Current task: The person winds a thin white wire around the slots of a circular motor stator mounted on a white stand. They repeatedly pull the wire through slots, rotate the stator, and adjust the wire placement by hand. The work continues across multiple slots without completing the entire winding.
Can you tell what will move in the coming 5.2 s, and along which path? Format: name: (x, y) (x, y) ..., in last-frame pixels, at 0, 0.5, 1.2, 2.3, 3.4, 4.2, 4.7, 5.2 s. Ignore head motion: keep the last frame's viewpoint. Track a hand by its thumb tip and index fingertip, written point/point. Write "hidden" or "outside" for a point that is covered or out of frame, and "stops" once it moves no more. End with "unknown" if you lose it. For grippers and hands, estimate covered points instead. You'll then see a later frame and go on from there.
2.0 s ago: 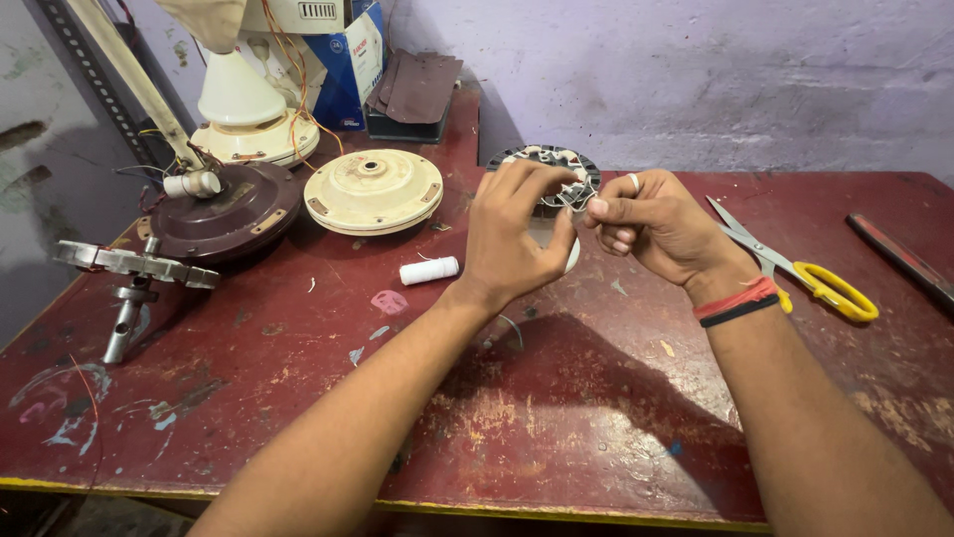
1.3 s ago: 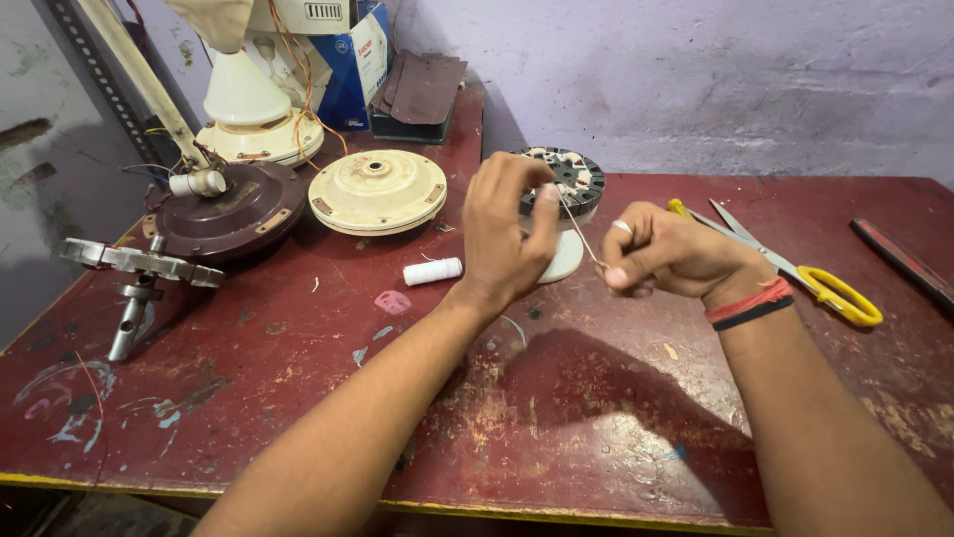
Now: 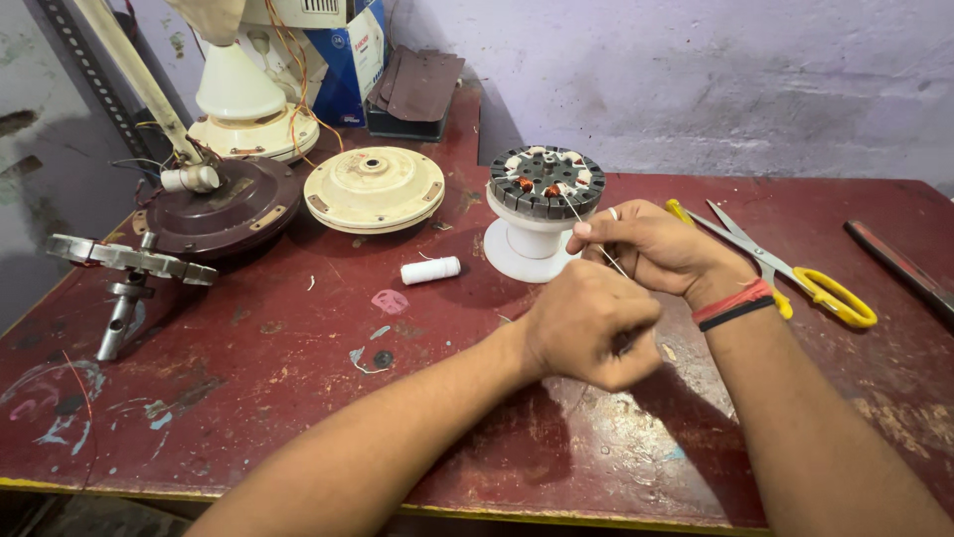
thin white thread: (602, 251) (615, 259) (589, 208) (571, 211) (566, 232) (557, 249) (543, 310) (541, 338)
left hand: (646, 337)/(621, 336) (656, 354)/(630, 350) (583, 233)/(579, 222) (557, 223)/(553, 190) (543, 227)/(547, 195) (536, 245)/(527, 220) (528, 300)/(508, 302) (532, 293)/(501, 286)
right hand: (586, 228)/(575, 245) (573, 246)/(558, 260) (602, 179)/(609, 168) (572, 218)/(596, 247) (563, 242)/(579, 277) (558, 280)/(539, 293) (533, 333)/(536, 350) (530, 358)/(529, 361)

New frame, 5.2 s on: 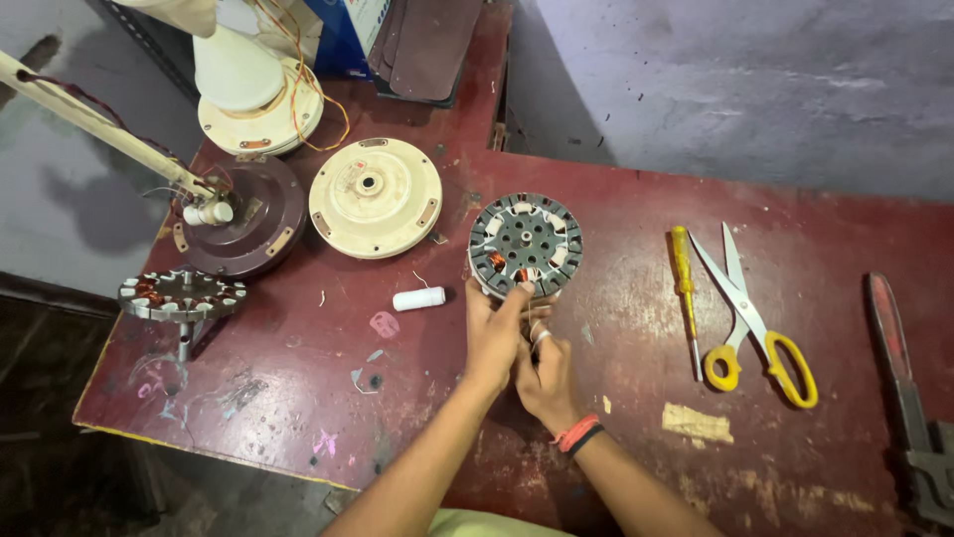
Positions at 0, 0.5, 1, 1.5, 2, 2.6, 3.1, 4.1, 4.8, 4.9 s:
thin white thread: (532, 318) (530, 311) (541, 358) (548, 392) (565, 377) (556, 329) (556, 325) (561, 309) (541, 290) (542, 290)
left hand: (525, 285)/(503, 264) (526, 288)/(494, 272) (534, 371)/(547, 351) (546, 435)/(545, 419) (523, 381)/(542, 329) (555, 318)/(563, 320) (542, 322)/(550, 328) (550, 302)/(556, 309) (531, 260)/(529, 254) (533, 260)/(528, 260)
right hand: (517, 337)/(518, 334) (526, 328)/(521, 337) (566, 413)/(544, 381) (675, 393)/(667, 366) (693, 337)/(730, 329) (561, 341)/(598, 306) (567, 335)/(567, 327) (571, 297)/(572, 295) (544, 306)/(550, 290) (542, 304)/(548, 288)

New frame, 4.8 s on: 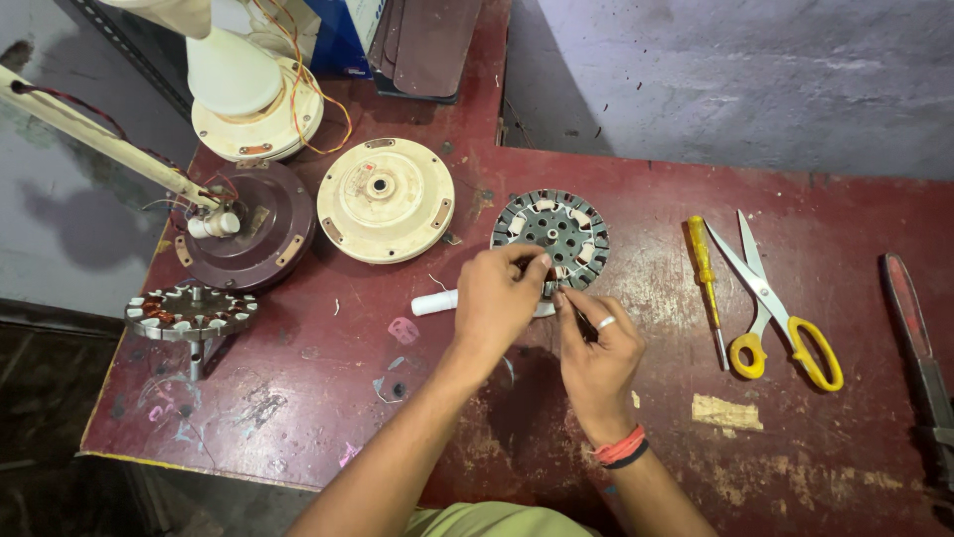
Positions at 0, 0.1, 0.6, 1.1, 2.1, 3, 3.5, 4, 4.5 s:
thin white thread: (558, 286) (559, 287) (558, 281) (557, 311) (550, 338) (572, 323) (567, 381) (542, 376) (590, 388)
left hand: (546, 256)/(543, 250) (548, 257)/(541, 256) (557, 251)/(553, 246) (544, 243)/(543, 236) (558, 296)/(563, 294) (559, 340)/(561, 322) (548, 343)/(561, 333) (530, 297)/(538, 292) (540, 302)/(535, 285)
right hand: (562, 302)/(567, 286) (560, 301)/(565, 284) (563, 296)/(569, 280) (568, 326)/(570, 316) (566, 358)/(557, 336) (568, 327)/(559, 326) (582, 494)/(581, 492) (586, 457)/(589, 463) (629, 531)/(619, 516)

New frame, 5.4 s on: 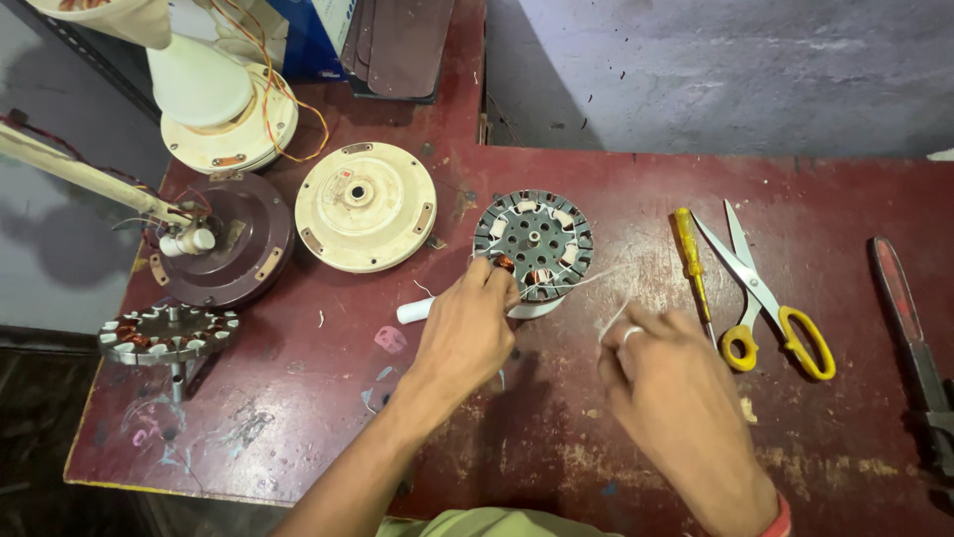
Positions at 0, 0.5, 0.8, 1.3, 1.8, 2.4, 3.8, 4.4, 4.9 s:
thin white thread: (604, 277) (519, 398) (528, 397) (540, 347) (549, 352) (551, 316) (548, 331) stops
left hand: (495, 307)/(504, 297) (510, 288)/(506, 288) (545, 325)/(561, 313) (537, 341)/(556, 337) (549, 440)/(551, 448) (519, 348)/(518, 325) (540, 283)/(549, 275) (539, 280)/(545, 272) (540, 279)/(537, 266)
right hand: (609, 360)/(610, 346) outside outside (574, 382)/(581, 403) (514, 371)/(500, 387) (556, 341)/(564, 355) (508, 375)/(554, 381) (506, 369)/(559, 381) (514, 364)/(561, 384)

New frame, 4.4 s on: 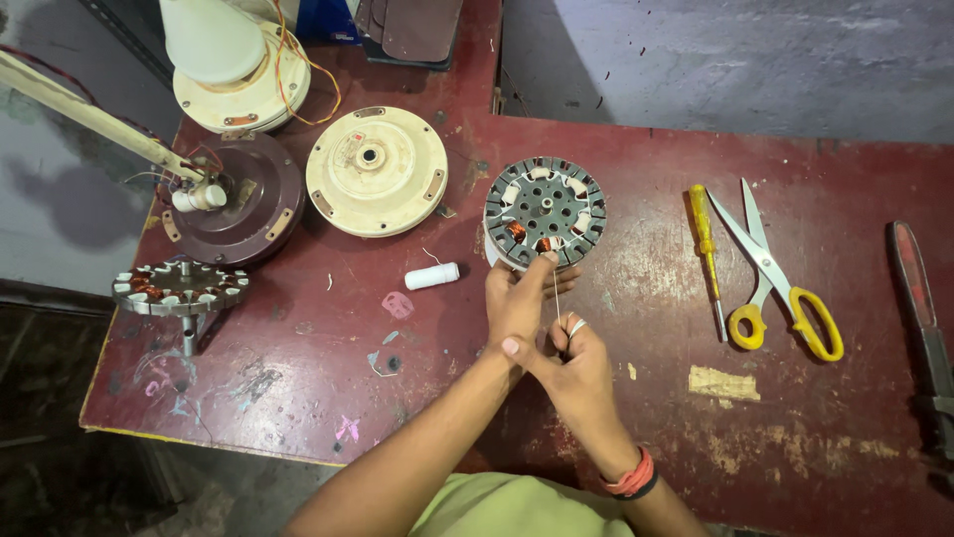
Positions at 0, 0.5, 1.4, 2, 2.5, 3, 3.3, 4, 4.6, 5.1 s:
thin white thread: (558, 304) (557, 305) (570, 345) (590, 345) (600, 379) (566, 309) (565, 310) (579, 286) (578, 261) (562, 279)
left hand: (548, 255)/(553, 248) (548, 254)/(546, 242) (566, 348)/(583, 329) (554, 374)/(566, 345) (572, 405)/(599, 359) (567, 282)/(577, 296) (555, 274)/(570, 282) (556, 268)/(568, 277) (557, 265)/(566, 273) (531, 274)/(539, 271)
right hand: (511, 342)/(563, 355) (518, 338)/(565, 359) (561, 397)/(562, 389) (733, 353)/(733, 343) (701, 295)/(729, 282) (568, 341)/(569, 333) (585, 307)/(603, 278) (582, 279)/(593, 257) (582, 262)/(595, 242) (574, 252)/(586, 231)

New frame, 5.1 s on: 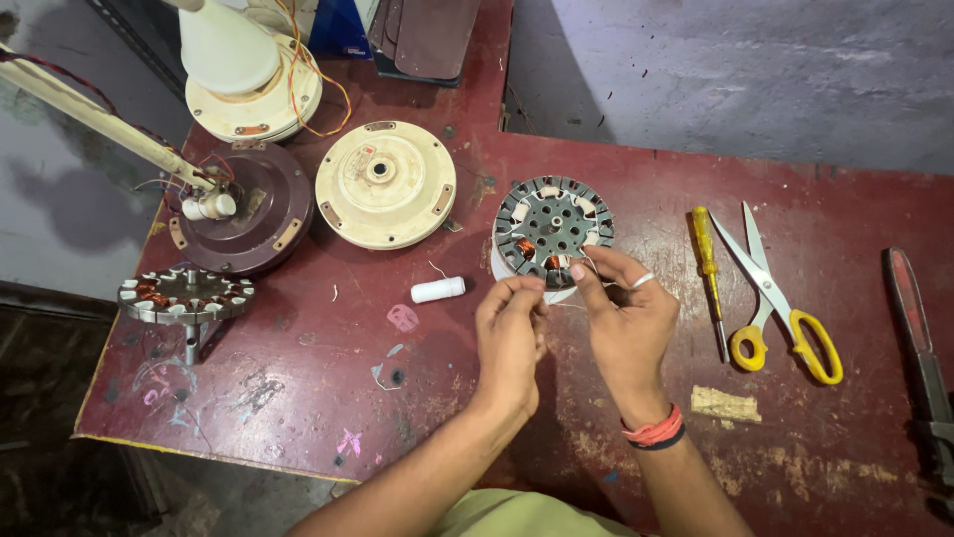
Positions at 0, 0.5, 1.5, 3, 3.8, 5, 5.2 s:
thin white thread: (566, 295) (561, 282) (562, 308) (566, 312) (542, 302) (540, 295) (554, 277)
left hand: (535, 289)/(543, 287) (547, 246)/(546, 241) (533, 227)/(542, 226) (513, 295)/(520, 295) (510, 333)/(521, 329) (489, 274)/(497, 267) (476, 274)/(482, 264)
right hand: (578, 269)/(590, 248) (567, 280)/(572, 267) (581, 336)/(575, 317) (592, 358)/(589, 352) (545, 278)/(540, 314) (561, 329)/(557, 322) (569, 326)/(574, 319)

